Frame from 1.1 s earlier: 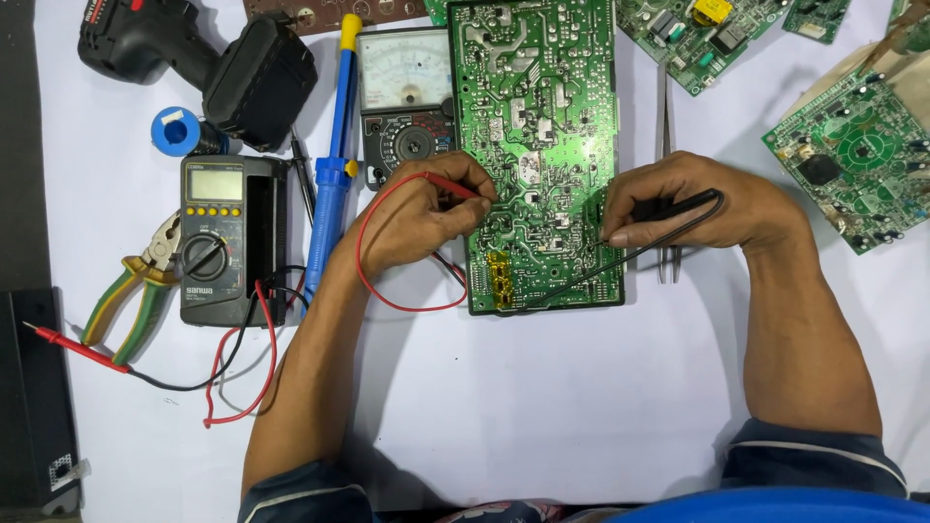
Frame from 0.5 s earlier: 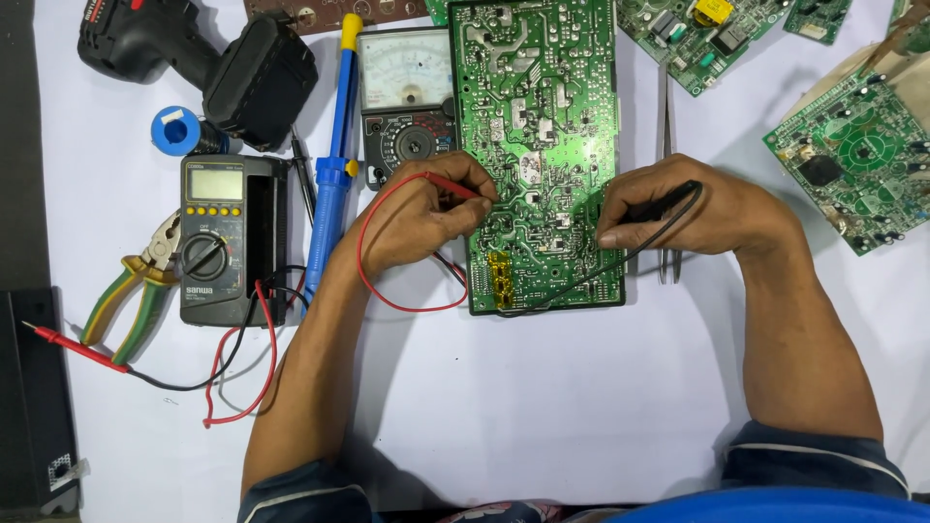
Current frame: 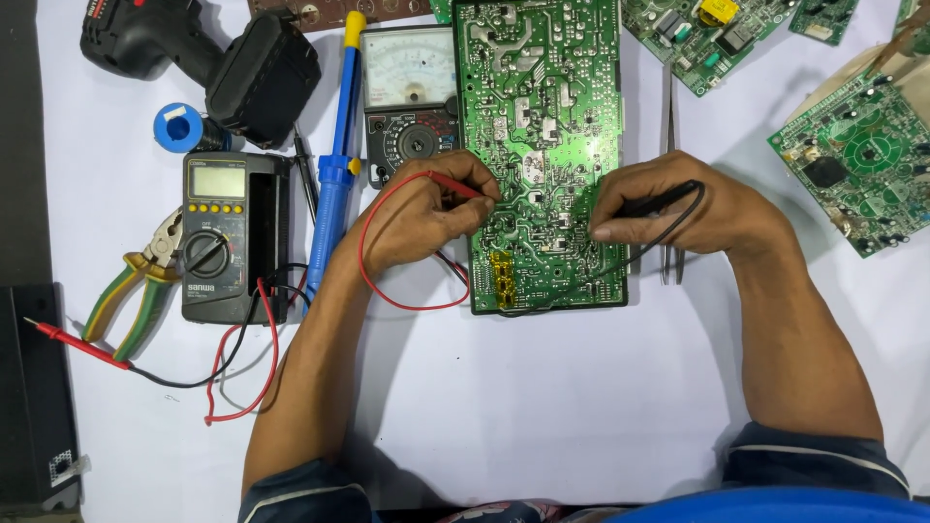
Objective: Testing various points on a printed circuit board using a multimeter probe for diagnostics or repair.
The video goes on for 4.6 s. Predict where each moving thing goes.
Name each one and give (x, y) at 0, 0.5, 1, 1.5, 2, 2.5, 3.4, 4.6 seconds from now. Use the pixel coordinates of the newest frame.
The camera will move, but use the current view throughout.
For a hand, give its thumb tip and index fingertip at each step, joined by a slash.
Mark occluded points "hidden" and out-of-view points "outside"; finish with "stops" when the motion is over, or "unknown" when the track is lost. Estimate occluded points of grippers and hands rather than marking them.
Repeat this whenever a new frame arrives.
red multimeter probe: (458, 186) (458, 186) (457, 186) (459, 186) (458, 185) (460, 185) (459, 185) (507, 234)
black multimeter probe: (651, 203) (649, 208) (646, 204) (645, 206) (640, 203) (625, 212) (626, 215) (614, 217)
left hand: (487, 207)/(491, 208) (484, 207)/(491, 208) (488, 206)/(492, 200) (488, 207)/(492, 201) (488, 205)/(492, 200) (488, 206)/(492, 201) (488, 204)/(493, 199) (533, 253)/(541, 245)
right hand: (599, 242)/(593, 236) (601, 253)/(588, 244) (590, 238)/(601, 241) (588, 241)/(598, 244) (584, 235)/(586, 237) (570, 244)/(564, 237) (571, 252)/(566, 240) (562, 247)/(564, 239)

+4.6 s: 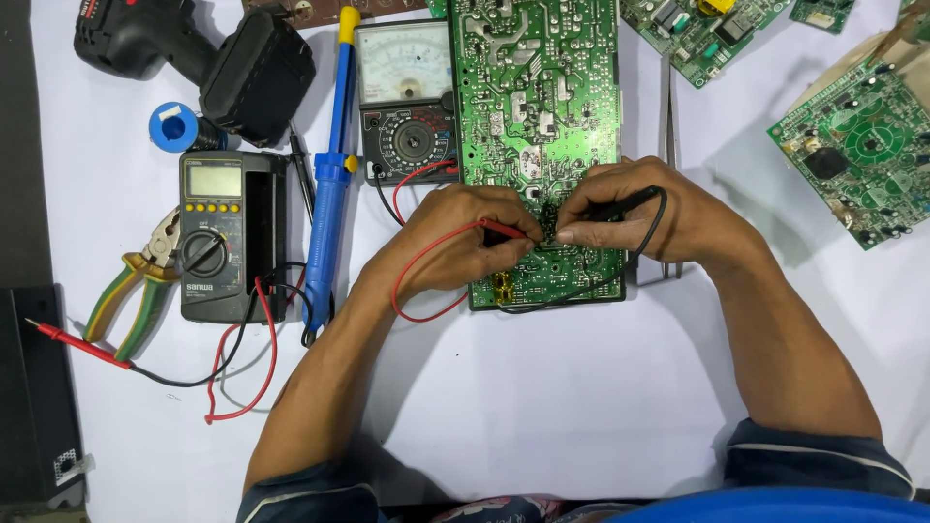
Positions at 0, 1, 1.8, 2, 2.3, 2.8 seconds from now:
red multimeter probe: (504, 230) (489, 218) (486, 214) (487, 215) (484, 217) (485, 209)
left hand: (530, 248)/(538, 240) (523, 239)/(530, 232) (522, 237)/(532, 230) (523, 237)/(533, 230) (522, 239)/(532, 232) (522, 231)/(530, 224)
right hand: (560, 242)/(561, 234) (561, 232)/(562, 228) (555, 222)/(556, 223) (556, 225)/(557, 225) (557, 222)/(558, 222) (554, 217)/(555, 218)

